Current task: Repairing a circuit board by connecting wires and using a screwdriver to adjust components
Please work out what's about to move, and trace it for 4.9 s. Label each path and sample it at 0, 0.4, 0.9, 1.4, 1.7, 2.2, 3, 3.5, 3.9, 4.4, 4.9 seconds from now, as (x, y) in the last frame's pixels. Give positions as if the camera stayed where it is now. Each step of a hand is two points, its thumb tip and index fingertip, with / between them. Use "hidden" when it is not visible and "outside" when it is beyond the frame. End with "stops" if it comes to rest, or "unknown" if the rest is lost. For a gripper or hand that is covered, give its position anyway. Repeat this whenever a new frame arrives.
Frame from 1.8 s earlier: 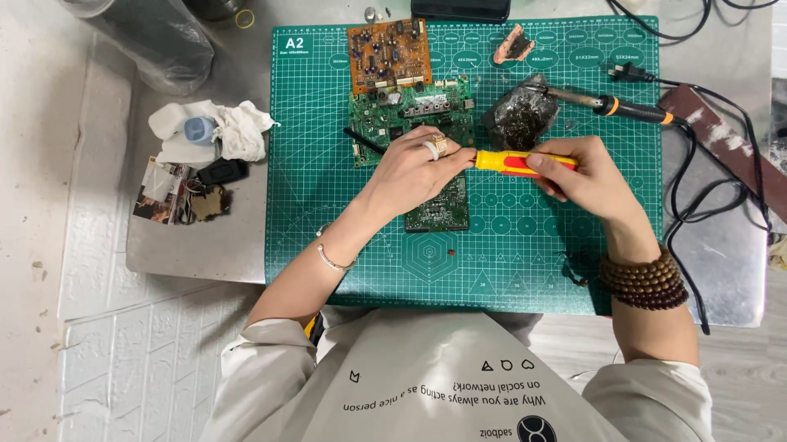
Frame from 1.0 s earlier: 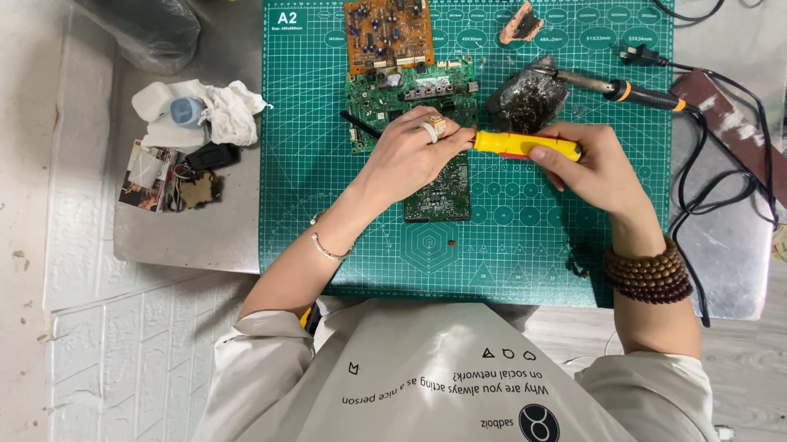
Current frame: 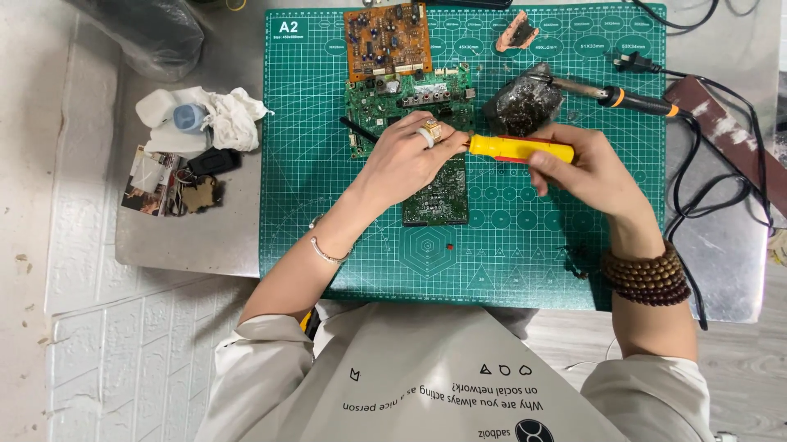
yellow and red screwdriver: (502, 149) (502, 151) (504, 144) (511, 155) (513, 155) stops
left hand: (459, 147)/(462, 141) (457, 148)/(465, 137) (468, 152)/(467, 136) (466, 157)/(474, 142) (469, 160)/(471, 147) (468, 160)/(472, 157) (465, 156)/(469, 152) (467, 158)/(472, 152) (470, 160)/(474, 157) (471, 157)/(476, 154) (476, 163)/(479, 155)
right hand: (526, 165)/(519, 146) (528, 166)/(520, 160) (532, 150)/(524, 152) (543, 159)/(546, 177) (549, 161)/(546, 175) (550, 152)/(557, 184) (538, 175)/(537, 150) (537, 179)/(536, 148) (540, 167)/(538, 163) (539, 159)/(537, 161) (542, 151)/(535, 148)

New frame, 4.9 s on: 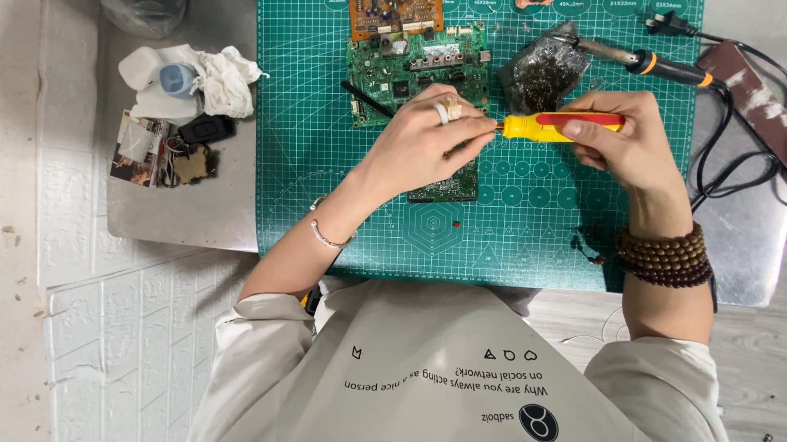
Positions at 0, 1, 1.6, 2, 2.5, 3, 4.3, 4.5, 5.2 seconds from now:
yellow and red screwdriver: (535, 126) (550, 121) (558, 119) (548, 122) (554, 122) (545, 131) (531, 137) stops
left hand: (490, 135)/(493, 126) (453, 129)/(466, 87) (458, 117)/(458, 111) (474, 122)/(478, 110) (475, 121)/(475, 113) (486, 134)/(485, 123) (489, 142)/(496, 127) stops
right hand: (562, 123)/(554, 119) (578, 127)/(571, 120) (591, 123)/(583, 116) (578, 127)/(571, 117) (586, 127)/(578, 119) (573, 135)/(566, 123) (552, 151)/(544, 135) (551, 161)/(550, 126) (560, 149)/(558, 130)

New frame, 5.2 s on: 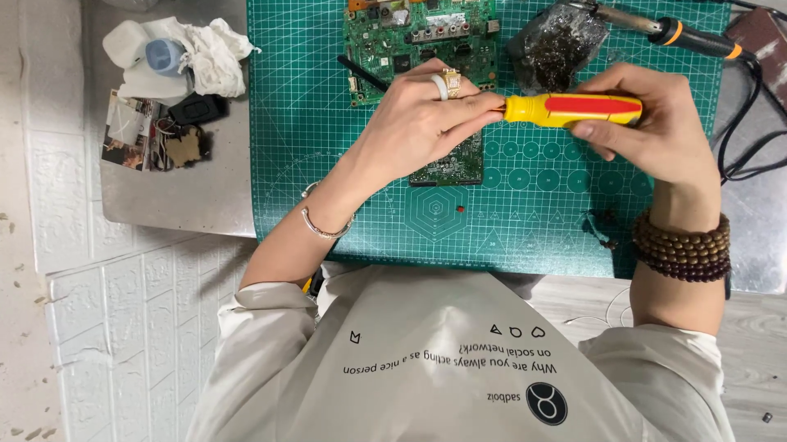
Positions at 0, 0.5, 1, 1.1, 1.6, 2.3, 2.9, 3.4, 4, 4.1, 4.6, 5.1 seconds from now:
right hand: (575, 126)/(574, 105) (582, 121)/(579, 109) (578, 120)/(576, 102) (578, 117)/(576, 105) (577, 115)/(576, 94) (582, 115)/(578, 93) (586, 109)/(575, 103) (573, 120)/(573, 103) (576, 108)/(564, 119) (576, 106)/(564, 120) (560, 133)/(568, 92) (572, 112)/(559, 128)

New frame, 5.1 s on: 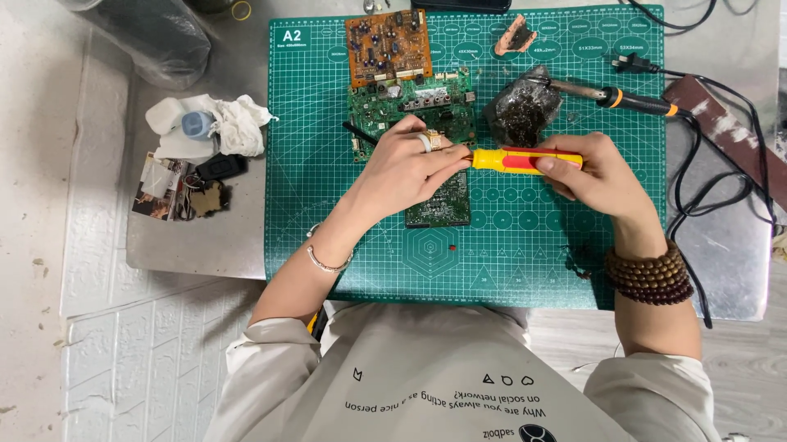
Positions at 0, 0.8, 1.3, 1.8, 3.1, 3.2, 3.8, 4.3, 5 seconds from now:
right hand: (537, 160)/(530, 174) (535, 158)/(532, 173) (521, 175)/(521, 139) (529, 169)/(520, 152) (535, 174)/(523, 148) (534, 170)/(524, 149) (539, 174)/(528, 145) (540, 176)/(534, 146) (558, 186)/(545, 153)

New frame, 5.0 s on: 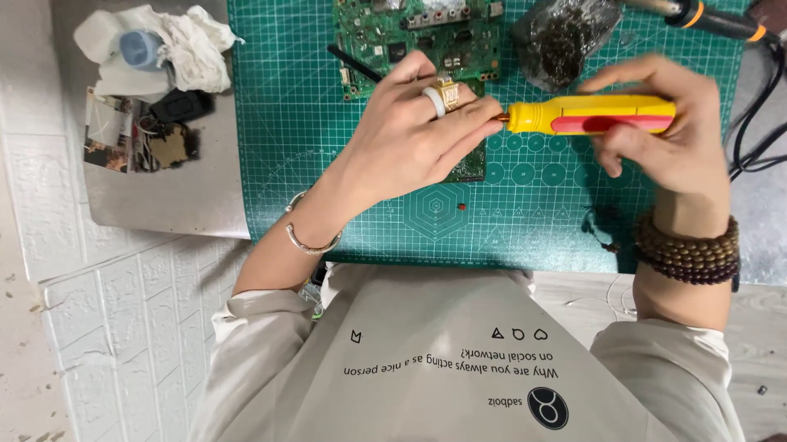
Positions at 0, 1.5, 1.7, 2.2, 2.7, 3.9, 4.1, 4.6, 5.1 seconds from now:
yellow and red screwdriver: (556, 117) (620, 237) (619, 236) (607, 225) (602, 220) (598, 221) (591, 218) (583, 207) (580, 199)
left hand: (500, 120)/(493, 107) (548, 233)/(539, 215) (545, 228)/(538, 213) (529, 220)/(522, 205) (524, 225)/(515, 208) (522, 238)/(518, 213) (518, 232)/(515, 206) (513, 220)/(513, 198) (506, 209)/(505, 193)
right hand: (604, 143)/(591, 95) (658, 281)/(657, 204) (646, 275)/(655, 211) (639, 252)/(659, 206) (639, 247)/(659, 200) (648, 258)/(636, 186) (657, 251)/(640, 170) (637, 223)/(630, 166) (618, 221)/(632, 153)

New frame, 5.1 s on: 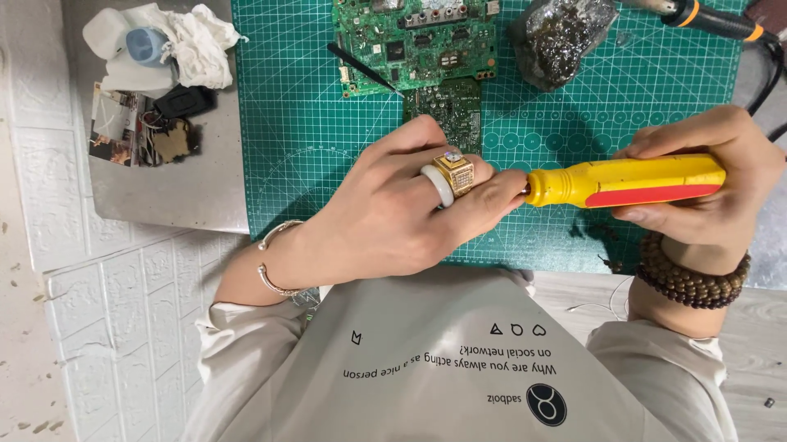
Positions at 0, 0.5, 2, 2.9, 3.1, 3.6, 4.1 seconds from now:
yellow and red screwdriver: (585, 185) (582, 182) (577, 181) (597, 126) (591, 121) stops
left hand: (510, 191)/(509, 174) (513, 187)/(508, 170) (501, 183)/(509, 170) (534, 131)/(530, 114) (528, 129)/(526, 111) (526, 118)/(527, 103) (528, 109)/(532, 100)
right hand: (625, 212)/(639, 143) (619, 207)/(654, 144) (648, 198)/(619, 147) (661, 142)/(638, 95) (640, 148)/(659, 91) (633, 144)/(651, 98) (648, 140)/(637, 104)

